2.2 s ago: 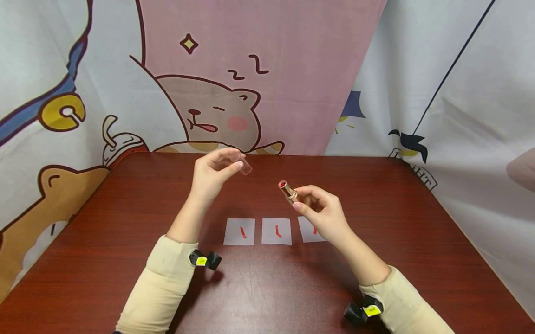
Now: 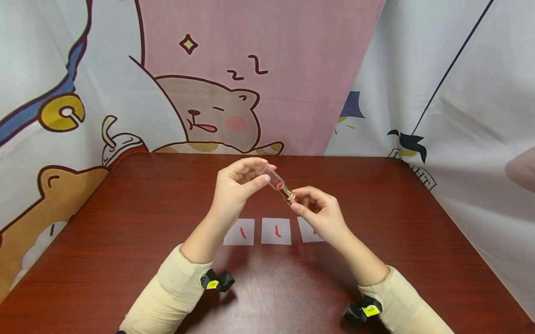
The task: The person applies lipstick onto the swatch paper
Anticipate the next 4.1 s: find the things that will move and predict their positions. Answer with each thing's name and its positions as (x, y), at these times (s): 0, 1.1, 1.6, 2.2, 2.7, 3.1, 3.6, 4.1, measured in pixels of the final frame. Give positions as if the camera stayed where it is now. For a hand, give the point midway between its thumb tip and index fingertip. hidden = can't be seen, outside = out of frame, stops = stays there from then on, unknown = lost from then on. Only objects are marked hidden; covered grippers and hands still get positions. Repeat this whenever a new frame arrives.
gold lipstick tube: (288, 194) (289, 195) (289, 195) (290, 195) (290, 196) (290, 195) (295, 195) (305, 193)
clear lipstick cap: (273, 178) (283, 186) (283, 186) (283, 187) (284, 187) (285, 187) (290, 186) (303, 181)
left hand: (275, 172) (287, 182) (288, 182) (288, 184) (289, 185) (289, 183) (295, 182) (310, 177)
right hand: (298, 202) (299, 202) (299, 202) (299, 203) (299, 203) (299, 203) (303, 202) (314, 198)

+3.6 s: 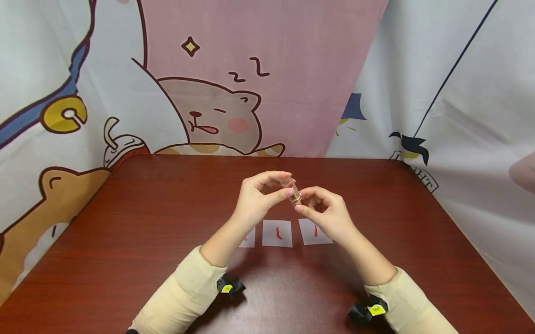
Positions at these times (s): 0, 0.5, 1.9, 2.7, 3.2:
gold lipstick tube: (296, 197) (306, 196) (324, 199) (324, 203) (325, 204)
clear lipstick cap: (292, 188) (305, 183) (325, 189) (325, 195) (328, 196)
left hand: (297, 184) (312, 179) (331, 185) (331, 191) (333, 192)
right hand: (304, 204) (315, 200) (331, 200) (331, 206) (330, 207)

